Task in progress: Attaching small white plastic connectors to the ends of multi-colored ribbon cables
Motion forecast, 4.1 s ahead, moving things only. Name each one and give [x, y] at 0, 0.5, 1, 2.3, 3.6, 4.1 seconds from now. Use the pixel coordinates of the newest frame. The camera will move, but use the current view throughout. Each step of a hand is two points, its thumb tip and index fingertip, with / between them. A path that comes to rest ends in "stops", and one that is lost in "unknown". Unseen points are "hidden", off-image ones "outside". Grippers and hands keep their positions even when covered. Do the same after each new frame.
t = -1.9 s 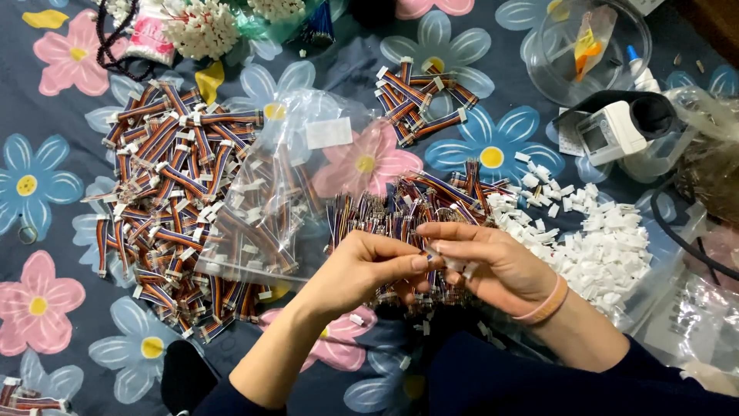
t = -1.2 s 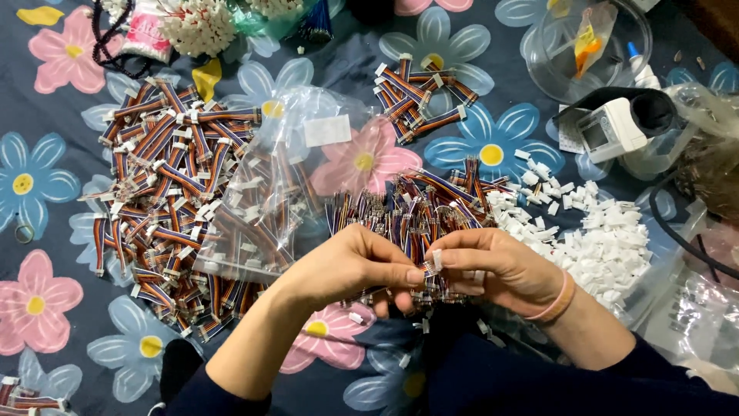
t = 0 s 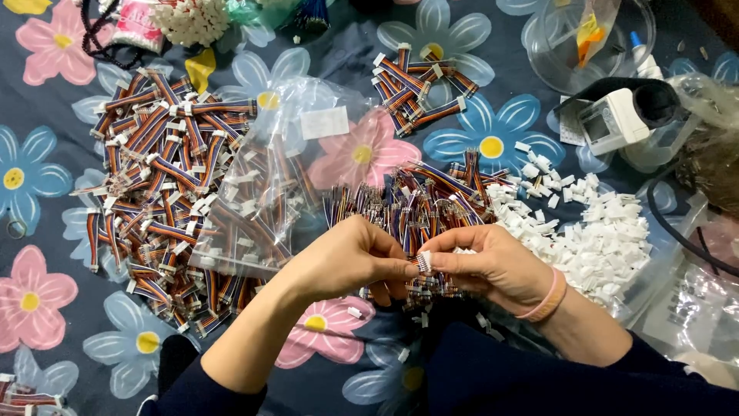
multi-colored ribbon cable: [420, 281] [418, 279] [422, 272] [424, 271] [434, 243] [422, 226]
small white plastic connector: [425, 261] [420, 260] [423, 248] [426, 244] [441, 277] hidden
left hand: [417, 277]/[413, 283] [416, 276]/[414, 288] [415, 248]/[416, 268] [413, 255]/[416, 275] [433, 230]/[425, 242] [437, 253]/[448, 251]
right hand: [428, 261]/[422, 253] [421, 265]/[417, 253] [424, 252]/[422, 242] [427, 251]/[424, 242] [454, 261]/[449, 270] [434, 264]/[448, 284]

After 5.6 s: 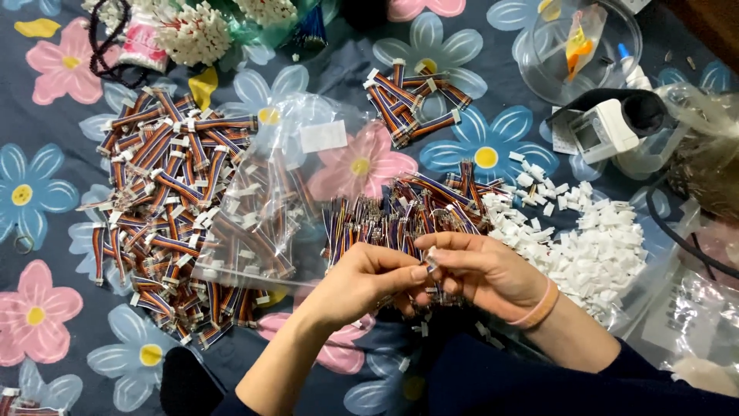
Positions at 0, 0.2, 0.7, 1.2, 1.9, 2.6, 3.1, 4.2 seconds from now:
multi-colored ribbon cable: [430, 283] [432, 284] [431, 293] [428, 293] [424, 298] [420, 298] [419, 290] [422, 282]
small white plastic connector: [431, 261] [434, 268] [433, 275] [431, 272] [425, 274] [421, 277] [420, 269] [426, 258]
left hand: [425, 275]/[434, 281] [428, 279]/[439, 284] [429, 286]/[435, 297] [419, 287]/[421, 295] [417, 294]/[415, 301] [416, 294]/[410, 299] [417, 283]/[416, 293] [411, 272]/[415, 288]
right hand: [436, 257]/[421, 249] [433, 262]/[422, 257] [430, 284]/[418, 268] [439, 277]/[427, 264] [434, 277]/[423, 265] [426, 279]/[417, 268] [421, 276]/[418, 262] [425, 270]/[421, 258]

